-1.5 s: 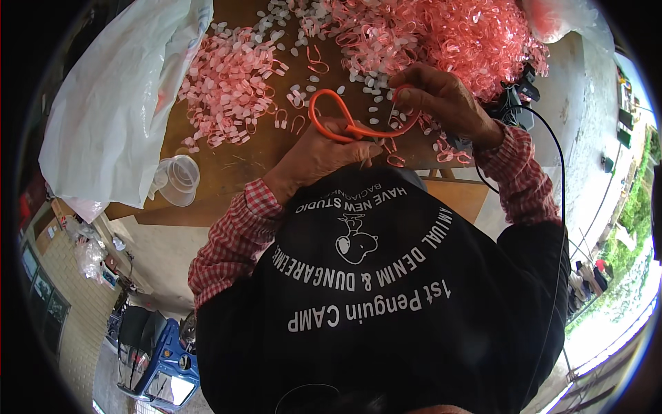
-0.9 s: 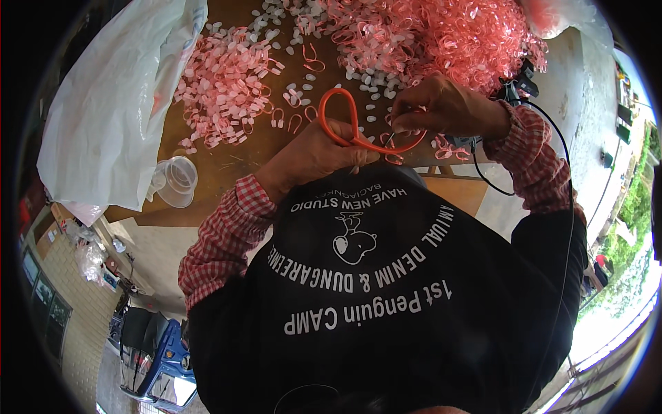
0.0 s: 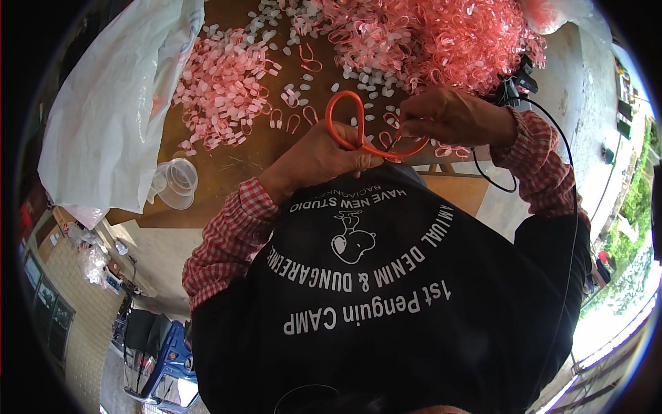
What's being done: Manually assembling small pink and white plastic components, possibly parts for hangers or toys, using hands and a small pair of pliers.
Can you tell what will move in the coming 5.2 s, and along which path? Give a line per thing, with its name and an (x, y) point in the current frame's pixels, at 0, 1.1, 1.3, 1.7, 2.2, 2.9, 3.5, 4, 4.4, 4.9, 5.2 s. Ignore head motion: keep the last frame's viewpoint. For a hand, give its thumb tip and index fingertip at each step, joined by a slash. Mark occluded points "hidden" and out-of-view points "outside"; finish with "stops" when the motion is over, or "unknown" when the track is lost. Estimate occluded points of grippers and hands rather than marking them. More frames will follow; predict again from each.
orange-handled scissors: (364, 145) (367, 130) (369, 130) (367, 112) (359, 112) (363, 125) (336, 98) (339, 96) (329, 84) (342, 91) (335, 100)
orange plastic handle sleeve: (418, 148) (418, 139) (418, 137) (420, 91) (413, 92) (415, 126) (402, 79) (412, 69) (389, 52) (406, 66) (404, 68)
left hand: (377, 160)/(376, 161) (371, 146)/(369, 151) (373, 145)/(375, 147) (376, 128)/(374, 124) (370, 123)/(368, 126) (369, 140)/(360, 136) (354, 111)/(352, 119) (356, 106)/(363, 104) (347, 91)/(355, 93) (354, 96)/(365, 105) (349, 105)/(353, 102)
right hand: (405, 131)/(413, 130) (406, 121)/(406, 120) (406, 120)/(408, 118) (406, 100)/(400, 96) (411, 86)/(400, 78) (408, 119)/(405, 115) (396, 89)/(382, 83) (392, 89)/(382, 96) (384, 96)/(403, 76) (384, 102)/(390, 88) (403, 88)/(412, 68)

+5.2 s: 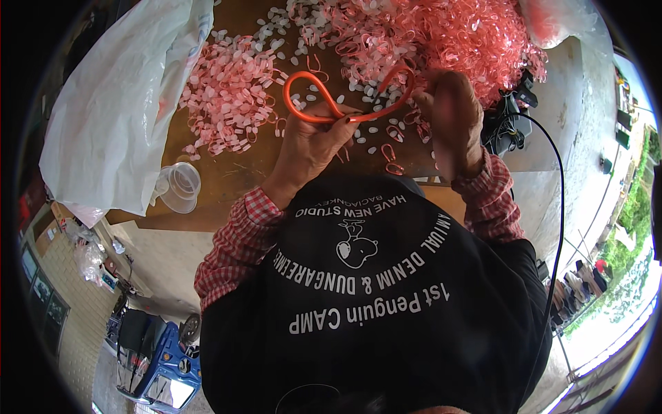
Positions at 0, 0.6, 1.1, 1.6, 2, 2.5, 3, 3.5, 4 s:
orange-handled scissors: (341, 114) (345, 129) (343, 100) (361, 87) (352, 107) (334, 99) (335, 120) (340, 136) (336, 147)
orange plastic handle sleeve: (409, 85) (417, 136) (403, 113) (392, 107) (365, 129) (377, 115) (385, 130) (393, 131) (392, 137)
left hand: (354, 120)/(358, 116) (337, 127)/(358, 106) (328, 113)/(321, 82) (339, 114)/(342, 94) (349, 111)/(358, 110) (336, 120)/(331, 111) (332, 124)/(331, 111) (356, 139)/(353, 141) (346, 146)/(346, 148)
right hand: (407, 105)/(416, 85) (401, 123)/(399, 121) (391, 94)/(377, 95) (375, 95)/(367, 103) (373, 116)/(358, 129) (379, 129)/(375, 127) (383, 125)/(371, 126) (367, 151)/(364, 154) (373, 167)/(371, 170)

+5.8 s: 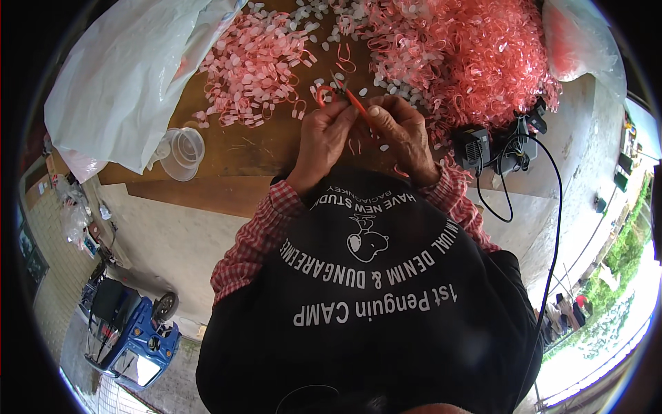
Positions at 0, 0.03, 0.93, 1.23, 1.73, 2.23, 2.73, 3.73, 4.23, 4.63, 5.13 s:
orange-handled scissors: (343, 98) (342, 98) (342, 106) (339, 107) (338, 101) (335, 102) (357, 98) (377, 93) (384, 93) (376, 90) (369, 96)
orange plastic handle sleeve: (367, 117) (364, 123) (378, 125) (380, 122) (381, 114) (382, 122) (381, 122) (350, 112) (345, 104) (347, 80) (352, 79)
left hand: (354, 107)/(361, 111) (351, 104)/(360, 107) (347, 105)/(356, 111) (343, 107)/(353, 111) (353, 102)/(362, 111) (361, 113)/(356, 122) (366, 124)/(367, 123) (351, 105)/(349, 96) (345, 95)/(340, 99) (359, 98)/(362, 99) (354, 102)/(345, 115)
right hand: (376, 108)/(369, 114) (375, 108)/(368, 115) (360, 130)/(355, 122) (360, 132)/(353, 136) (369, 133)/(368, 136) (374, 134)/(376, 134) (374, 122)/(375, 122) (381, 112)/(378, 101) (372, 102)/(376, 96) (368, 94)/(374, 89) (369, 97)/(372, 96)

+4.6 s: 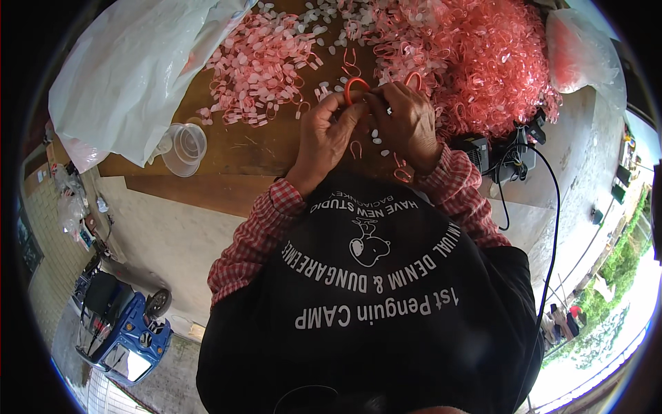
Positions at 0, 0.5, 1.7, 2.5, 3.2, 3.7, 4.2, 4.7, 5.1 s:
orange-handled scissors: (380, 95) (372, 101) (388, 149) (391, 172) (395, 178) (397, 179) (396, 178) (394, 174) (391, 170)
orange plastic handle sleeve: (352, 84) (356, 83) (365, 93) (355, 138) (352, 154) (356, 151) (353, 146) (355, 136) (346, 131)
left hand: (362, 102)/(365, 103) (357, 107)/(348, 118) (365, 119)/(364, 134) (381, 123)/(382, 122) (369, 134)/(375, 130) (381, 130)/(380, 127) (373, 121)/(375, 118) (369, 109)/(375, 108) (344, 106)/(364, 107)
right hand: (371, 99)/(378, 94) (372, 102)/(375, 101) (384, 117)/(376, 123) (376, 150)/(373, 152) (376, 161)/(381, 164) (379, 155)/(368, 158) (380, 151)/(378, 162) (384, 146)/(381, 152) (378, 136)/(378, 151)

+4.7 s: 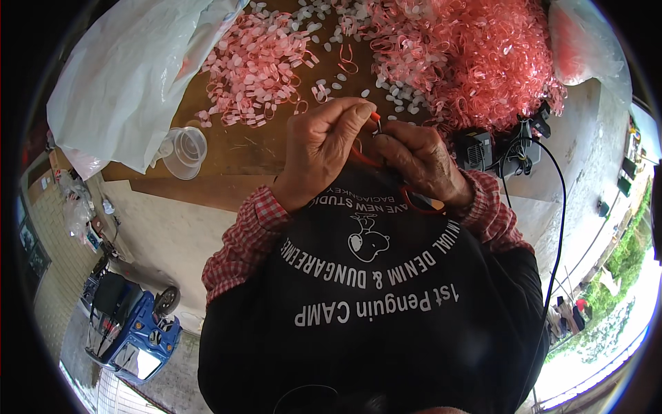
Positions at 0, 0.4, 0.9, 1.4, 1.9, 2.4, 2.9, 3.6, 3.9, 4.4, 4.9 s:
orange-handled scissors: (392, 174) (389, 170) (386, 172) (372, 187) (357, 184) (380, 129) (354, 113) (357, 102) (357, 103) (352, 119) (373, 67)
orange plastic handle sleeve: (352, 137) (343, 131) (340, 133) (325, 150) (319, 147) (367, 104) (369, 93) (373, 75) (381, 80) (361, 102) (312, 92)
left hand: (365, 110)/(371, 108) (340, 106)/(360, 106) (351, 101)/(339, 121) (328, 124)/(331, 139) (310, 119)/(329, 139) (311, 99)/(339, 95) (351, 87)/(363, 85) (364, 103)/(370, 93) (355, 105)/(362, 96) (348, 115)/(358, 116) (301, 89)/(318, 96)
right hand: (381, 146)/(379, 151) (374, 137)/(376, 151) (371, 148)/(371, 158) (352, 167)/(353, 172) (341, 161)/(338, 161) (404, 89)/(380, 98) (387, 68)/(380, 56) (387, 99)/(385, 91) (377, 109)/(376, 98) (395, 101)/(387, 99) (431, 68)/(420, 65)

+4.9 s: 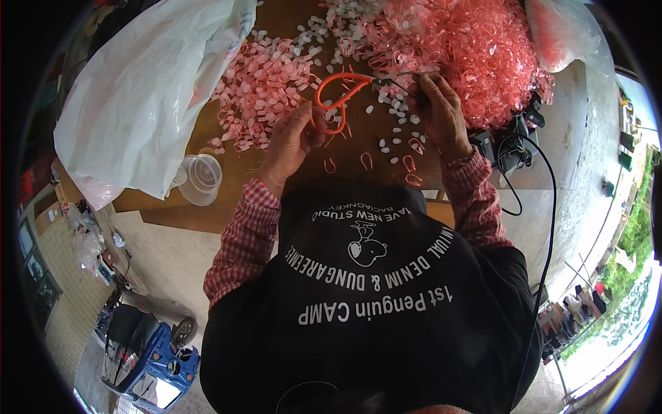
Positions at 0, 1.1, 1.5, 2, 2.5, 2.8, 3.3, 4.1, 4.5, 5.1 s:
orange-handled scissors: (374, 84) (375, 86) (371, 85) (371, 85) (360, 90) (361, 87) (355, 84) (357, 85) (359, 88) (355, 76)
orange plastic handle sleeve: (321, 112) (414, 126) (445, 104) (421, 111) (421, 126) (428, 125) (420, 125) (441, 108) (457, 78) (460, 59)
left hand: (311, 110)/(327, 116) (367, 102)/(366, 82) (383, 109)/(375, 104) (381, 105)/(383, 106) (363, 87)/(376, 97) (353, 81)/(366, 85) (323, 79)/(341, 78) (340, 88)/(347, 77) (344, 91)/(351, 83) (341, 79)/(346, 74)
right hand: (427, 79)/(417, 77) (412, 117)/(399, 120) (446, 99)/(436, 94) (411, 97)/(418, 101) (407, 120)/(404, 121) (414, 119)/(406, 119) (408, 116)/(403, 115) (434, 92)/(419, 89) (448, 64)/(432, 58) (439, 74)/(434, 63)

